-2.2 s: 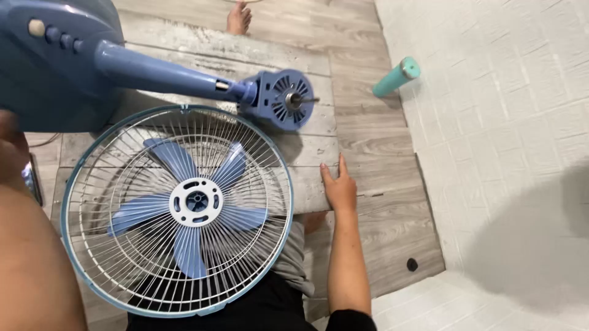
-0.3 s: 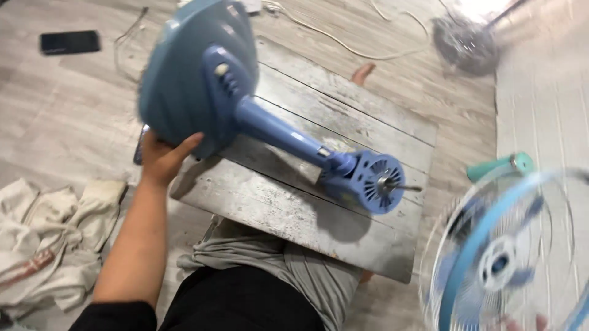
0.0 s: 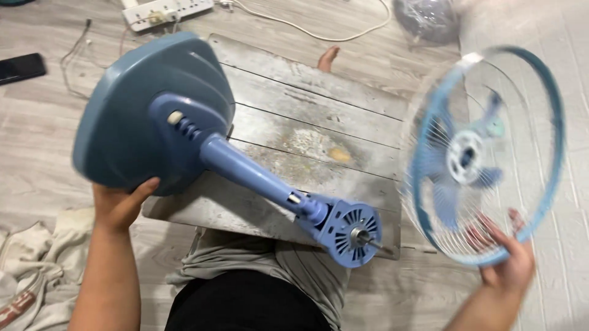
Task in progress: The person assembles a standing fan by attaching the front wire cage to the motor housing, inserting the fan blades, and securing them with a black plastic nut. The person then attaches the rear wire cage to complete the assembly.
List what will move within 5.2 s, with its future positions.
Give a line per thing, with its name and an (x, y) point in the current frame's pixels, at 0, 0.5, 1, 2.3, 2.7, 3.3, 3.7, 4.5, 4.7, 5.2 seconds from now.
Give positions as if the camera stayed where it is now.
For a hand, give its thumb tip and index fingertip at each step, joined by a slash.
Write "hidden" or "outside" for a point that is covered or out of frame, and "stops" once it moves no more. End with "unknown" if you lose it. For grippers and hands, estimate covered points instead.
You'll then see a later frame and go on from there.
blue fan stand with base and motor: (217, 154) (223, 156) (230, 160) stops
blue-rimmed wire cage: (474, 157) (364, 121) (346, 122) (482, 162) (483, 211) (375, 228) (356, 235) (346, 240) stops
white wire cage: (458, 160) (361, 126) (352, 128) (365, 140) stops
blue five-blade fan propeller: (458, 158) (361, 124) (351, 126) (360, 138) stops
black plastic nut: hidden (330, 109) (324, 112) (334, 132) stops
left hand: (153, 186)/(126, 151) (158, 190)/(128, 156) (177, 202)/(157, 200) (315, 233)/(321, 194) (322, 245)/(353, 207) (321, 244)/(343, 179) (321, 242)/(336, 168) (288, 204)/(320, 160) (279, 226)/(317, 156) (262, 245)/(306, 146)
right hand: (499, 235)/(511, 210) (417, 179)/(423, 162) (406, 171)/(414, 152) (489, 223)/(495, 206) (490, 279)/(502, 258) (466, 280)/(489, 252) (453, 279)/(478, 255) (439, 283)/(461, 254) (437, 285)/(457, 256) (434, 291)/(452, 262)

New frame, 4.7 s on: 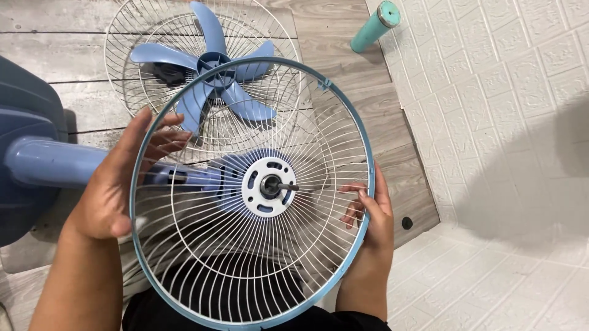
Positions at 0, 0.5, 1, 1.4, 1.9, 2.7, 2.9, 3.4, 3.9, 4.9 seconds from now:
left hand: (121, 227)/(152, 112) (116, 257)/(131, 103) (123, 216)/(133, 107) (114, 210)/(146, 113) (112, 230)/(136, 122) (116, 223)/(143, 120) (118, 215)/(143, 119) (116, 219)/(134, 120) (109, 251)/(134, 128) (101, 239)/(129, 128)
right hand: (361, 198)/(373, 163) (360, 204)/(371, 170) (361, 212)/(372, 179) (355, 223)/(366, 181) (356, 208)/(372, 174) (361, 207)/(368, 184) (366, 203)/(371, 181) (362, 199)/(370, 176) (358, 208)/(370, 182) (369, 187)/(370, 168)

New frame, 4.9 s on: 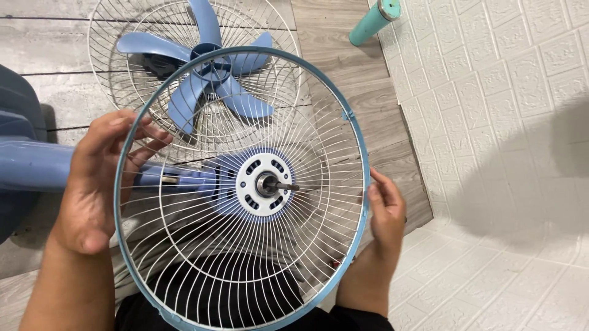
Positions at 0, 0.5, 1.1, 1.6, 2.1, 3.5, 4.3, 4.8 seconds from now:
blue-rimmed wire cage: (259, 186) (258, 192) (260, 196) (277, 190) (271, 198) (256, 190) (241, 188) (250, 187)
black plastic nut: (160, 64) (160, 64) (160, 64) hidden hidden (253, 190) (287, 170) (267, 189)
left hand: (97, 244)/(127, 126) (98, 200)/(146, 108) (124, 140)/(169, 104) (196, 73)/(191, 67) (179, 77)/(179, 78) (230, 211)/(226, 212) (136, 248)/(139, 118) (127, 273)/(140, 118)
right hand: (369, 188)/(371, 169) (300, 174)/(293, 150) (290, 163)/(274, 141) (281, 216)/(272, 206) (281, 215)/(271, 208) (258, 224)/(250, 187) (291, 204)/(294, 156) (275, 213)/(259, 178)

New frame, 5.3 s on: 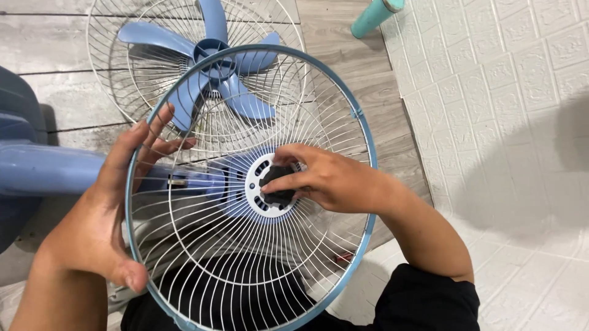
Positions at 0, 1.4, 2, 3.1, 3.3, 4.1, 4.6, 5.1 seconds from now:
left hand: (144, 292)/(152, 126) (141, 292)/(144, 139) (139, 293)/(140, 141) (139, 299)/(143, 139) (144, 285)/(147, 129) (138, 274)/(147, 122) (137, 275)/(148, 123) (137, 280)/(145, 125)
right hand: (304, 189)/(269, 188) (284, 209)/(273, 173) (283, 212)/(270, 173) (299, 211)/(308, 188) (301, 209)/(281, 165) (295, 212)/(275, 159) (293, 208)/(310, 184) (285, 203)/(275, 164)

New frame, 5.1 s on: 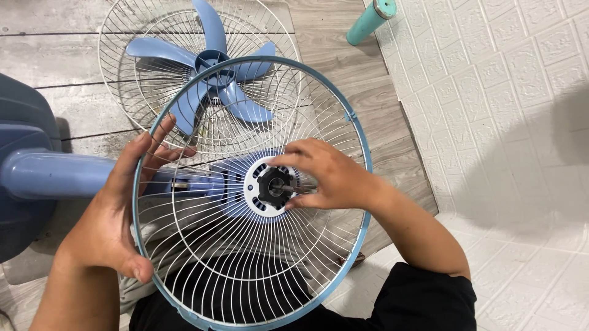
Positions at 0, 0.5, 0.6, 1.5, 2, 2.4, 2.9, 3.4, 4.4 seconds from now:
left hand: (148, 283)/(151, 138) (148, 290)/(150, 139) (146, 293)/(151, 141) (151, 302)/(156, 142) (154, 310)/(155, 148) (163, 310)/(164, 154) (176, 304)/(173, 154) (169, 301)/(166, 160) (134, 295)/(162, 140)
right hand: (286, 207)/(275, 169) (266, 203)/(286, 173) (263, 203)/(291, 179) (265, 196)/(293, 177) (263, 193)/(301, 193) (283, 212)/(276, 174) (273, 199)/(288, 179) (336, 46)/(332, 33) (274, 81)/(272, 67)

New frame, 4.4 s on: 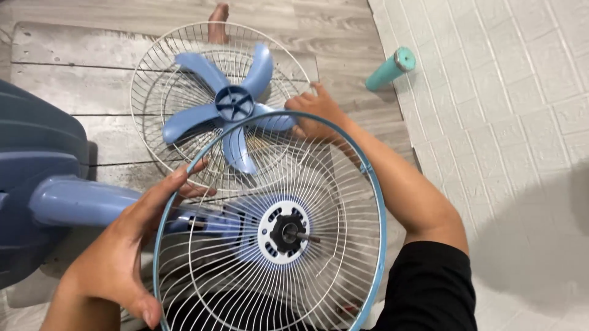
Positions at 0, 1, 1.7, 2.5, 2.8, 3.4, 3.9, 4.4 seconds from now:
blue five-blade fan propeller: (235, 104) (480, 219) (341, 216) (325, 238) (318, 238) (336, 249) (306, 266) (286, 284)
left hand: (150, 327)/(190, 176) (168, 293)/(192, 167) (169, 296)/(188, 171) (171, 304)/(191, 177) (169, 310)/(188, 182) (168, 321)/(189, 187) (175, 311)/(189, 183) (131, 229)/(128, 129)
right hand: (291, 122)/(291, 109) (502, 209)/(476, 220) (381, 226)/(380, 255) (340, 245)/(335, 215) (304, 264)/(301, 201) (346, 263)/(329, 207) (322, 277)/(302, 230) (329, 259)/(328, 190)

